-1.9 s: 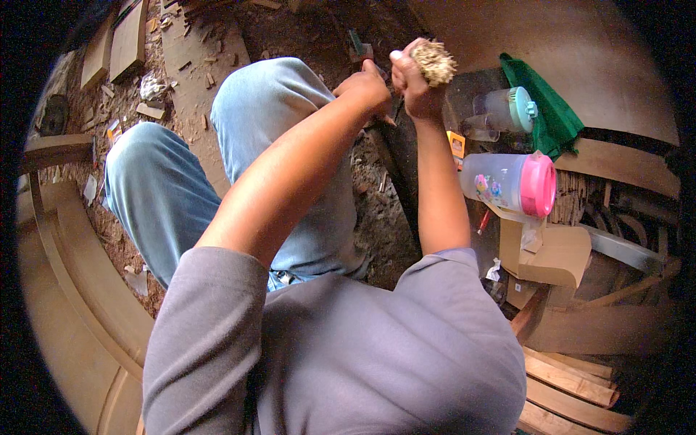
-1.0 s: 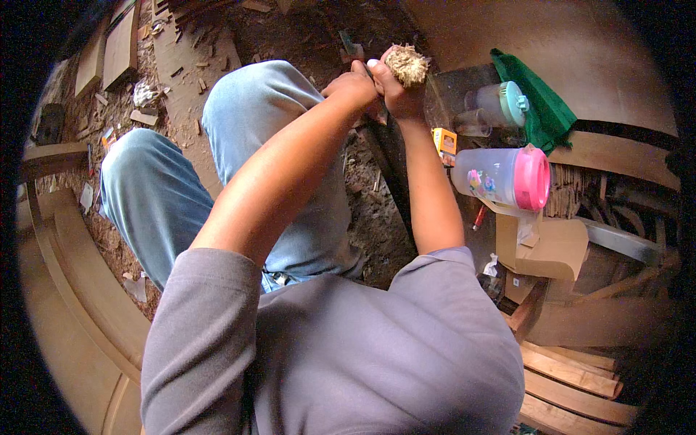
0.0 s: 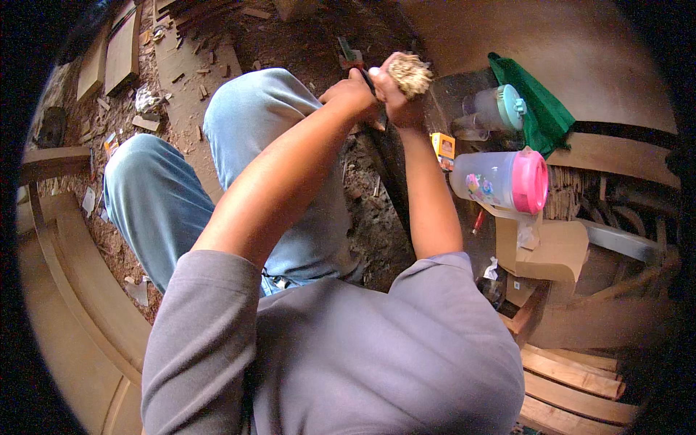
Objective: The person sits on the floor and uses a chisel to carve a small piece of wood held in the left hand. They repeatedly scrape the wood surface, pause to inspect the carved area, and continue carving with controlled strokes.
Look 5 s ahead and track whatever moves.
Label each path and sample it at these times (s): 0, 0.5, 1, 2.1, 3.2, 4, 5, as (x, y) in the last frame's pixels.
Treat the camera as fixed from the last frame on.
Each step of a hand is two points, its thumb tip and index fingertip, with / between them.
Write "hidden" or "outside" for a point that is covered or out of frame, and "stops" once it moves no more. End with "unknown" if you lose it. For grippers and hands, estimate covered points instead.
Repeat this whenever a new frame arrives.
chisel with frayed wooden handle: (389, 83) (397, 82) (400, 83) (440, 172) (422, 216) (430, 3) (151, 34)
small wood sliver: (378, 125) (378, 126) (378, 126) (384, 127) hidden hidden (111, 25)
left hand: (376, 117)/(354, 79) (371, 114)/(353, 80) (373, 117)/(352, 79) (378, 127)/(384, 118) (392, 118)/(389, 111) (99, 25)/(104, 19) (112, 27)/(114, 23)
right hand: (372, 67)/(384, 73) (374, 69)/(385, 76) (377, 69)/(387, 79) (453, 158)/(454, 152) (412, 218)/(423, 182) (417, 29)/(441, 2) (136, 55)/(143, 11)

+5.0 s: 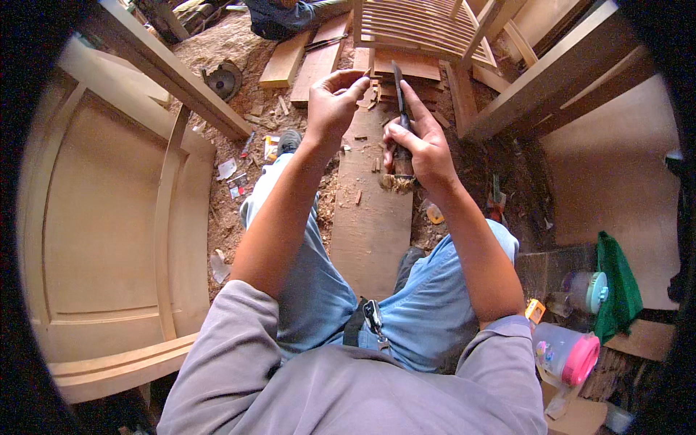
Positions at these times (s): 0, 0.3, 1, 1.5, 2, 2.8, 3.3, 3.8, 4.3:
chisel with frayed wooden handle: (403, 122) (401, 129) (469, 116) (392, 134) (411, 125) (398, 130) (420, 125) (463, 110) (401, 129)
small wood sliver: (367, 74) (368, 77) (383, 93) (349, 73) (362, 82) (368, 85) (368, 74) (391, 94) (352, 68)
left hand: (370, 78)/(368, 73) (368, 82)/(367, 76) (380, 102)/(383, 95) (348, 80)/(348, 74) (359, 85)/(362, 80) (369, 90)/(373, 85) (363, 84)/(366, 77) (382, 102)/(386, 96) (347, 74)/(350, 69)
right hand: (390, 133)/(399, 89) (384, 137)/(393, 90) (461, 94)/(477, 73) (380, 144)/(376, 95) (411, 108)/(417, 76) (389, 131)/(386, 84) (406, 127)/(404, 78) (468, 88)/(481, 64) (392, 135)/(386, 86)

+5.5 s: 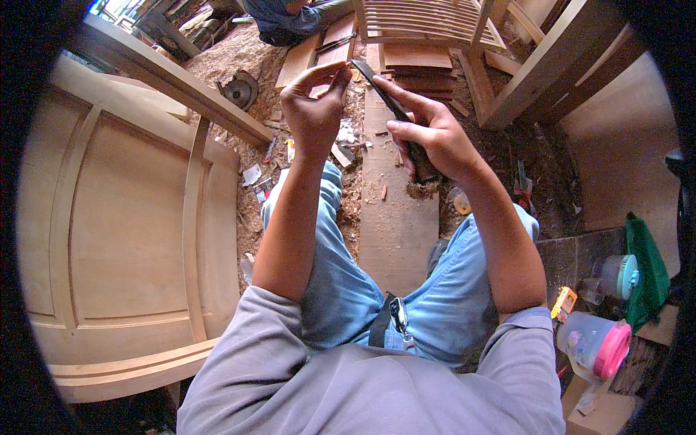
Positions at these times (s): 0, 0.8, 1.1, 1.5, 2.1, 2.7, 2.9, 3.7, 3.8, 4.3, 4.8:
chisel with frayed wooden handle: (400, 117) (396, 120) (395, 118) (418, 109) (388, 118) (426, 101) (397, 116) (417, 105) (396, 117) (455, 94) (391, 117)
small wood sliver: (348, 64) (344, 64) (346, 63) (360, 70) (342, 63) (361, 68) (349, 64) (353, 67) (350, 66) (369, 70) (348, 61)
left hand: (348, 72)/(344, 65) (342, 72)/(341, 62) (345, 75)/(342, 62) (359, 73)/(353, 59) (339, 68)/(335, 60) (355, 73)/(356, 68) (343, 69)/(344, 62) (348, 72)/(349, 65) (345, 71)/(346, 64) (363, 81)/(366, 71) (341, 67)/(344, 61)
right hand: (389, 134)/(376, 90) (384, 130)/(373, 82) (385, 125)/(372, 82) (417, 79)/(421, 51) (379, 128)/(366, 91) (415, 94)/(415, 57) (383, 122)/(376, 76) (405, 104)/(399, 62) (384, 124)/(373, 80) (446, 76)/(458, 50) (376, 125)/(369, 80)

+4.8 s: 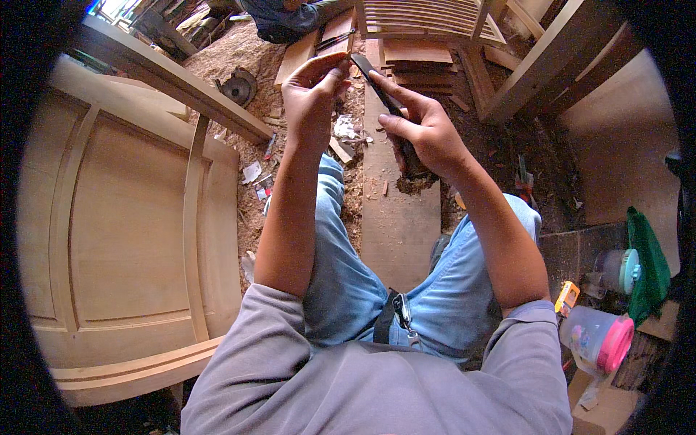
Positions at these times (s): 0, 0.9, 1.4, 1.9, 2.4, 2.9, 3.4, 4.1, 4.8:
chisel with frayed wooden handle: (394, 111) (406, 105) (431, 95) (392, 116) (405, 108) (436, 94) (407, 108) (431, 90) (417, 100)
small wood sliver: (349, 55) (358, 59) (367, 67) (345, 66) (344, 61) (374, 73) (351, 59) (401, 85) (364, 60)
left hand: (343, 62)/(346, 56) (353, 67)/(353, 58) (357, 77)/(361, 66) (343, 70)/(345, 60) (342, 67)/(341, 58) (366, 79)/(368, 70) (343, 61)/(346, 59) (394, 83)/(397, 87) (361, 68)/(366, 70)
right hand: (379, 119)/(371, 74) (393, 106)/(388, 63) (421, 83)/(424, 51) (380, 123)/(368, 81) (390, 109)/(384, 69) (429, 73)/(434, 48) (393, 106)/(385, 66) (405, 92)/(430, 45) (400, 101)/(403, 56)

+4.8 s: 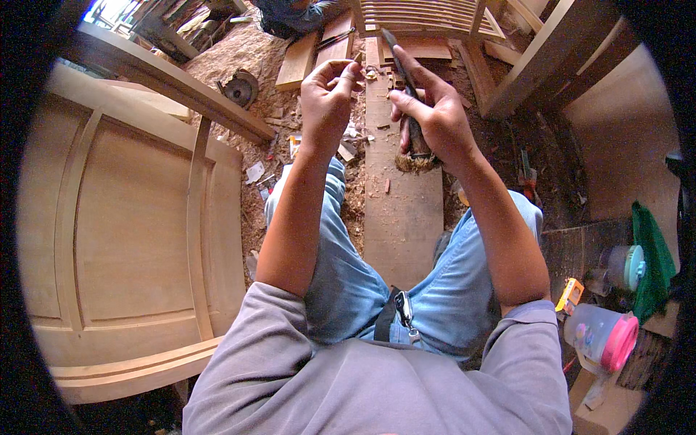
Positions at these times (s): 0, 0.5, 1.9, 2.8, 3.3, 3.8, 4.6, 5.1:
chisel with frayed wooden handle: (411, 96) (412, 98) (428, 95) (400, 108) (384, 114) (427, 95) (419, 87) (389, 106)
small wood sliver: (358, 58) (358, 66) (363, 68) (351, 69) (341, 62) (351, 61) (361, 71) (340, 58)
left hand: (355, 65)/(361, 67) (357, 71)/(359, 74) (362, 76)/(364, 75) (349, 72)/(351, 74) (338, 66)/(344, 65) (349, 66)/(356, 65) (359, 73)/(362, 73) (337, 65)/(342, 64)
right hand: (394, 97)/(396, 52) (402, 88)/(410, 52) (415, 80)/(425, 50) (389, 102)/(390, 65) (378, 114)/(363, 79) (420, 69)/(417, 36) (414, 58)/(409, 39) (379, 101)/(370, 70)

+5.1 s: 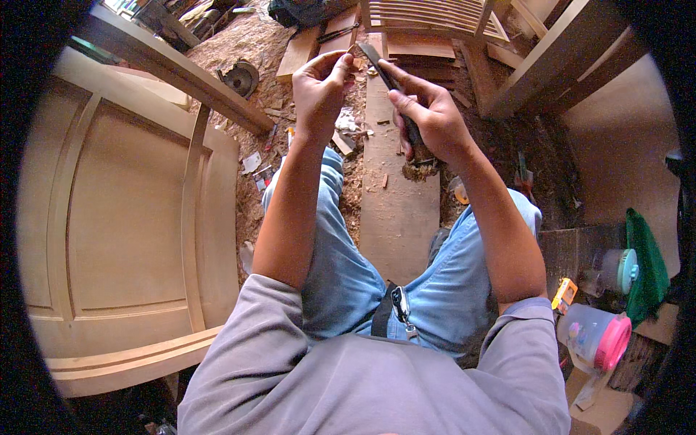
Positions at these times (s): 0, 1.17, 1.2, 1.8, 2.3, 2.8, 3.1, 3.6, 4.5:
chisel with frayed wooden handle: (398, 100) (400, 101) (398, 101) (461, 83) (397, 101) (455, 85) (410, 95) (458, 81) (444, 77)
small wood sliver: (351, 50) (352, 49) (351, 49) (366, 53) (345, 49) (375, 60) (348, 49) (361, 54) (409, 76)
left hand: (348, 56)/(352, 56) (348, 56)/(355, 54) (347, 56)/(355, 55) (360, 57)/(369, 57) (337, 54)/(347, 54) (368, 63)/(376, 65) (340, 55)/(348, 54) (357, 59)/(362, 57) (405, 80)/(405, 78)
right hand: (389, 94)/(381, 63) (397, 100)/(386, 69) (396, 103)/(383, 73) (460, 59)/(460, 34) (394, 107)/(378, 73) (453, 60)/(453, 32) (400, 96)/(392, 61) (455, 60)/(460, 37) (420, 75)/(442, 37)

